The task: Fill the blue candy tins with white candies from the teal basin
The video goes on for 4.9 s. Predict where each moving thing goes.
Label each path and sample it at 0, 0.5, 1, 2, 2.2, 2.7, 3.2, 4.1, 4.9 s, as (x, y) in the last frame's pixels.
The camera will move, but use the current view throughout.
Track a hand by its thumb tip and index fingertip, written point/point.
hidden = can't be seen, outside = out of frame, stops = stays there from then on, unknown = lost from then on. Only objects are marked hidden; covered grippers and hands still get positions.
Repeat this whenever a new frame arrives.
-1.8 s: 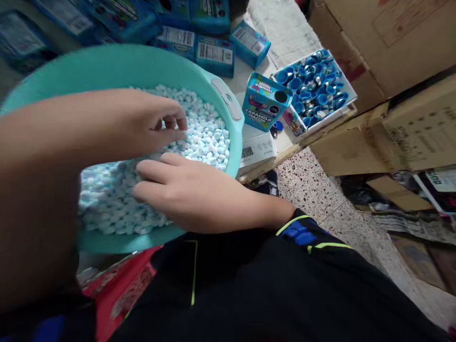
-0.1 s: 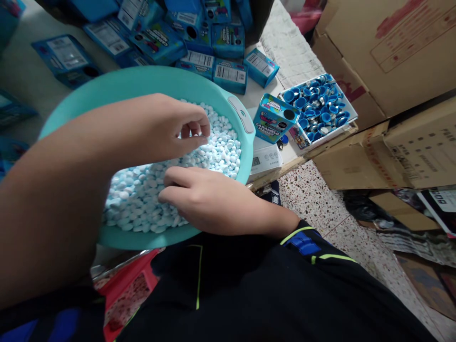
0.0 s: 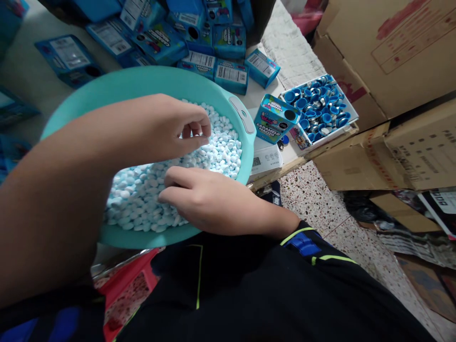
small white candy: hidden hidden (257, 140) (290, 115) hidden hidden hidden hidden hidden
small white candy: hidden hidden hidden hidden hidden (227, 121) (231, 131) (227, 125) (228, 124)
left hand: (195, 136)/(196, 143) (194, 136)/(196, 143) (201, 139)/(200, 139) (203, 134)/(200, 134) (207, 130)/(206, 132) (214, 118)/(222, 126) (223, 131)/(227, 135) (222, 140)/(224, 142) (219, 130)/(230, 141)
right hand: (179, 193)/(174, 205) (176, 194)/(161, 203) (260, 137)/(247, 133) (297, 113)/(297, 103) (310, 115)/(311, 103) (237, 122)/(214, 113) (230, 124)/(210, 120) (224, 131)/(215, 116) (227, 130)/(217, 113)

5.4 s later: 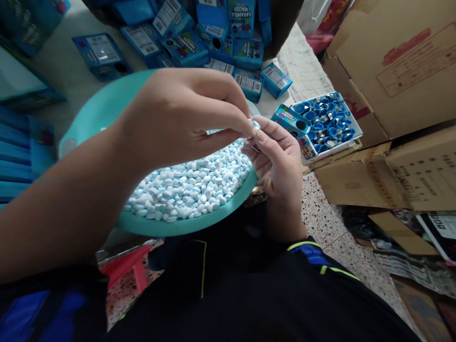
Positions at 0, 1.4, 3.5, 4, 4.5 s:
small white candy: (255, 126) (256, 124) (247, 146) (244, 145) (254, 141)
left hand: (247, 129)/(251, 139) (247, 132)/(240, 141) unknown
right hand: (251, 129)/(245, 112) (253, 132)/(240, 123) (241, 148)/(237, 135) (239, 156)/(240, 136) (247, 145)/(245, 133)

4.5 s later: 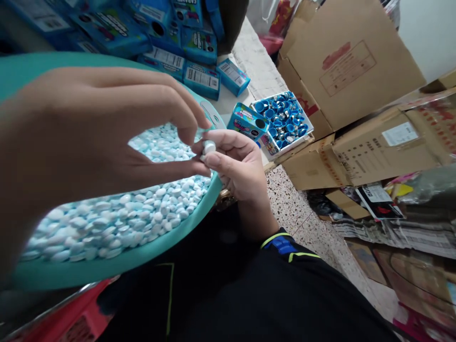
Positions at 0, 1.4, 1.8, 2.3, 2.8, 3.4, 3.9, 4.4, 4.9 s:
blue candy tin: (248, 123) (248, 123) (248, 123) (248, 123) (249, 139) (126, 68) hidden hidden hidden
small white candy: (209, 148) (291, 119) (286, 117) hidden hidden hidden hidden hidden hidden
left hand: (202, 158)/(184, 146) (177, 171)/(180, 150) (177, 166)/(178, 148) (170, 168)/(173, 148) (155, 157)/(159, 139) (144, 153)/(145, 85) unknown
right hand: (199, 155)/(199, 140) (286, 124)/(292, 108) (283, 123)/(288, 110) (204, 152)/(187, 143) (239, 148)/(256, 118) unknown

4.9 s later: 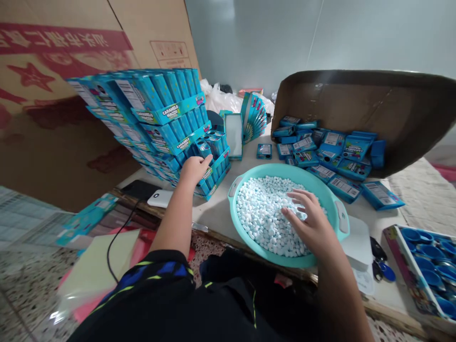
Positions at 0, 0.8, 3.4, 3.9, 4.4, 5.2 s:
blue candy tin: (202, 150) (210, 146) stops
blue candy tin: (306, 159) (306, 159) hidden hidden (308, 144) (308, 147)
right hand: (282, 206)/(283, 197) (276, 215)/(276, 201) (276, 204)/(278, 204) (277, 204)/(278, 204) (279, 204)/(277, 203) (280, 203)/(277, 203)

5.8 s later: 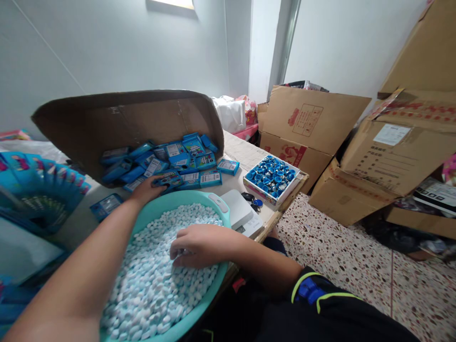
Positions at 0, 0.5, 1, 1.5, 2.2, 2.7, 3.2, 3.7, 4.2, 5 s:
blue candy tin: (167, 180) (168, 181) (164, 186) (140, 194) (124, 201) (116, 229) (115, 222) (115, 219) (99, 264) (128, 256)
handful of white candies: hidden hidden hidden hidden hidden hidden hidden hidden (159, 261) (112, 235)
left hand: (169, 187)/(164, 178) (170, 190)/(165, 179) (164, 196)/(160, 185) (134, 204)/(132, 195) (84, 206)/(99, 198) (92, 235)/(126, 217) (132, 211)/(122, 210) (132, 216)/(123, 210) (118, 260)/(88, 253) (137, 271)/(135, 256)
right hand: (171, 268)/(174, 264) (172, 265)/(175, 262) (172, 266)/(176, 263) (163, 271)/(165, 269) (163, 241)/(160, 201) (115, 248)/(115, 223) (150, 264)/(155, 247) (166, 329)/(143, 285) (158, 279)/(145, 267) (61, 234)/(86, 225)

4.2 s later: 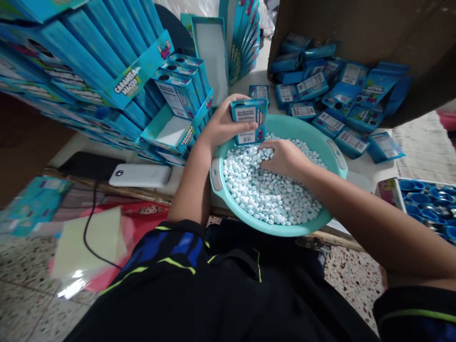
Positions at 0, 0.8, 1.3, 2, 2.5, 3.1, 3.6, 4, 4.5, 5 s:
blue candy tin: (249, 122) (266, 134) (264, 134) (265, 135) (267, 135) (266, 133) (265, 133) (266, 133) (264, 127) (263, 127)
handful of white candies: (266, 156) (286, 106) (275, 112) (276, 111) (271, 117) (269, 123) (271, 126) (275, 129) (269, 114) (273, 115)
left hand: (260, 130)/(249, 107) (264, 150)/(268, 138) (267, 147)/(273, 134) (266, 150)/(274, 129) (266, 150)/(275, 130) (269, 146)/(277, 121) (269, 143)/(275, 124) (267, 146)/(274, 120) (269, 137)/(270, 120) (268, 137)/(267, 121)
right hand: (259, 166)/(255, 150) (273, 71)/(280, 79) (265, 80)/(277, 94) (274, 75)/(281, 97) (270, 68)/(278, 104) (261, 76)/(261, 101) (258, 81)/(248, 92) (255, 81)/(251, 116) (262, 76)/(253, 121) (270, 73)/(257, 94)

